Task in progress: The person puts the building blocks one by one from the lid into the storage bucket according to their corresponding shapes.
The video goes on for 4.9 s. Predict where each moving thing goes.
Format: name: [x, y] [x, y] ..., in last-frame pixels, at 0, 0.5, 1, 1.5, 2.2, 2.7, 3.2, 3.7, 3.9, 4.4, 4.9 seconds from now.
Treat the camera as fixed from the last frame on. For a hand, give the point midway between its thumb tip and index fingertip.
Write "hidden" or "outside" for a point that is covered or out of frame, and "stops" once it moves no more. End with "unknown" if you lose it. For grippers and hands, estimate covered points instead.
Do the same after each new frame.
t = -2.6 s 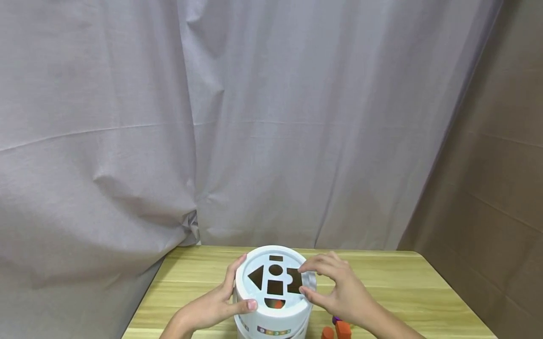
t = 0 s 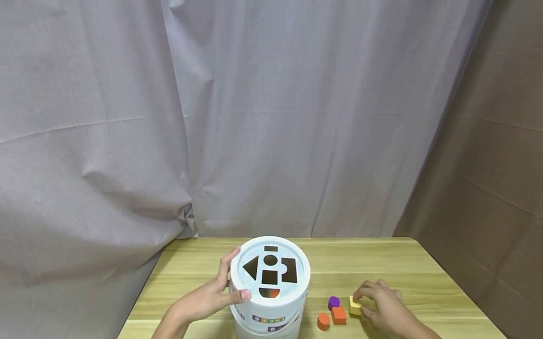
yellow cube block: [355, 304] [349, 297] [340, 286] [331, 278] [317, 274] [313, 272] [299, 274] [289, 274] [286, 273] [279, 274] [273, 272]
right hand: [363, 306] [358, 300] [351, 291] [343, 282] [330, 277] [326, 275] [315, 277] [304, 276] [300, 275] [294, 274] [289, 274]

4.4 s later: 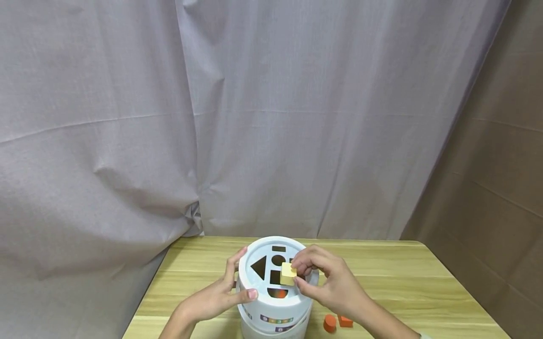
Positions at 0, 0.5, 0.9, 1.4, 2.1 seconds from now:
right hand: [302, 275] [297, 275] [293, 276] [292, 279] [306, 274]

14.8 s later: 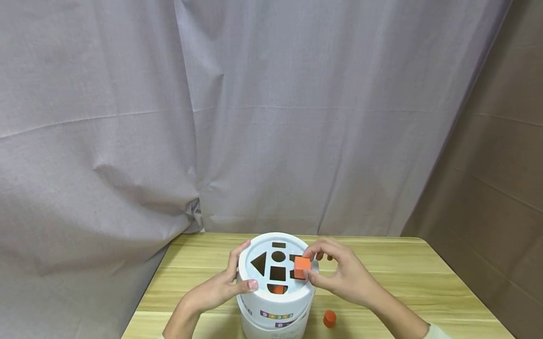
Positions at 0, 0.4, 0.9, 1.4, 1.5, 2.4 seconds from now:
orange cube block: [302, 267] [290, 266] [280, 269] [277, 270] [276, 273] hidden
right hand: [312, 265] [300, 265] [289, 267] [287, 270] [288, 269] [315, 268]

